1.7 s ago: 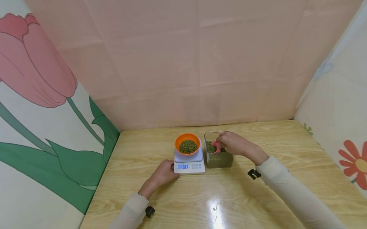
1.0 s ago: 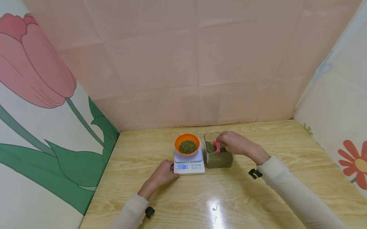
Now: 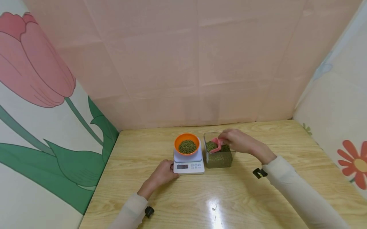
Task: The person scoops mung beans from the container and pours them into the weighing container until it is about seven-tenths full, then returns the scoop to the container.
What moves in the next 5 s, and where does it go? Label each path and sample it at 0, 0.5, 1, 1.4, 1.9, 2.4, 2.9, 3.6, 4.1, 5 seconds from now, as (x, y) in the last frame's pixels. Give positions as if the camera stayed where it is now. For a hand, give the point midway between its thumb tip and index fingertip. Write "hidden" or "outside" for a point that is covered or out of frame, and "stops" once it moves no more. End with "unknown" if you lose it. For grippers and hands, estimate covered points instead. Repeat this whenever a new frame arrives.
pink plastic scoop: (216, 144) (217, 142) (218, 141) (219, 140) (220, 138) (222, 136) (221, 134) (218, 133) (213, 133) (205, 133)
right hand: (227, 142) (229, 140) (231, 140) (233, 138) (235, 137) (238, 135) (238, 134) (234, 131) (229, 131) (221, 132)

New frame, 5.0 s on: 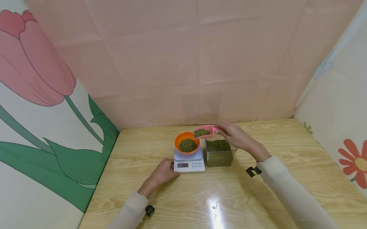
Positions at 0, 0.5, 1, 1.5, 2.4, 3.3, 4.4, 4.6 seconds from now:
right hand: (221, 131) (219, 130) (218, 131) (216, 132) (216, 131) (214, 132) stops

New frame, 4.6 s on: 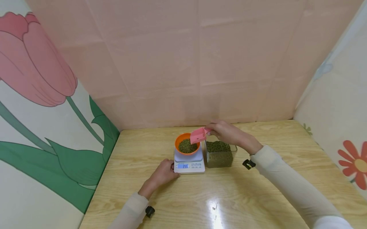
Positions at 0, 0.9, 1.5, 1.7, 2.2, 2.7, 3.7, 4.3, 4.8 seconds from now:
pink plastic scoop: (200, 134) (200, 135) (205, 134) (207, 133) (211, 133) (221, 133) (226, 137) (226, 139) (225, 141)
right hand: (213, 133) (214, 134) (219, 133) (221, 132) (226, 132) (236, 131) (240, 135) (239, 138) (238, 141)

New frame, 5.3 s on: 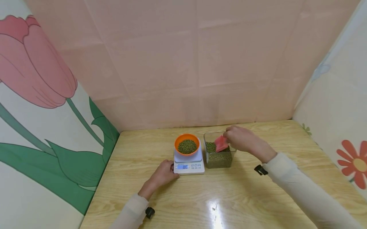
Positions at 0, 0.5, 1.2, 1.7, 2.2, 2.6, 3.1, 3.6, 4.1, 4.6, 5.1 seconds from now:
pink plastic scoop: (222, 142) (220, 143) (217, 144) stops
right hand: (235, 142) (233, 142) (230, 143) (227, 144) (226, 145) (224, 146) (224, 146) (225, 146) (226, 144) stops

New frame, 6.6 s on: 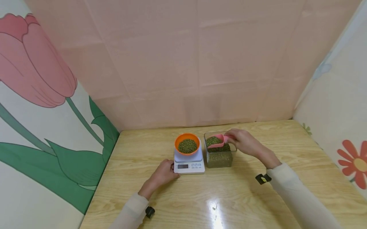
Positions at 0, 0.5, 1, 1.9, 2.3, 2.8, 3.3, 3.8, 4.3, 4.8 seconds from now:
pink plastic scoop: (218, 141) (218, 139) (219, 138) (221, 136) (222, 135) (221, 134) (215, 132) (208, 132) (204, 133) (202, 133)
right hand: (232, 139) (232, 139) (233, 138) (237, 136) (238, 136) (237, 134) (230, 132) (222, 133) (218, 132) (216, 132)

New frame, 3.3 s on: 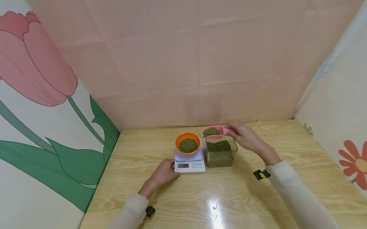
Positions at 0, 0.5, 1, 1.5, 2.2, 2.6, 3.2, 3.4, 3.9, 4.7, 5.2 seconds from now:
pink plastic scoop: (216, 132) (208, 131) (205, 132) stops
right hand: (231, 132) (223, 133) (219, 132) stops

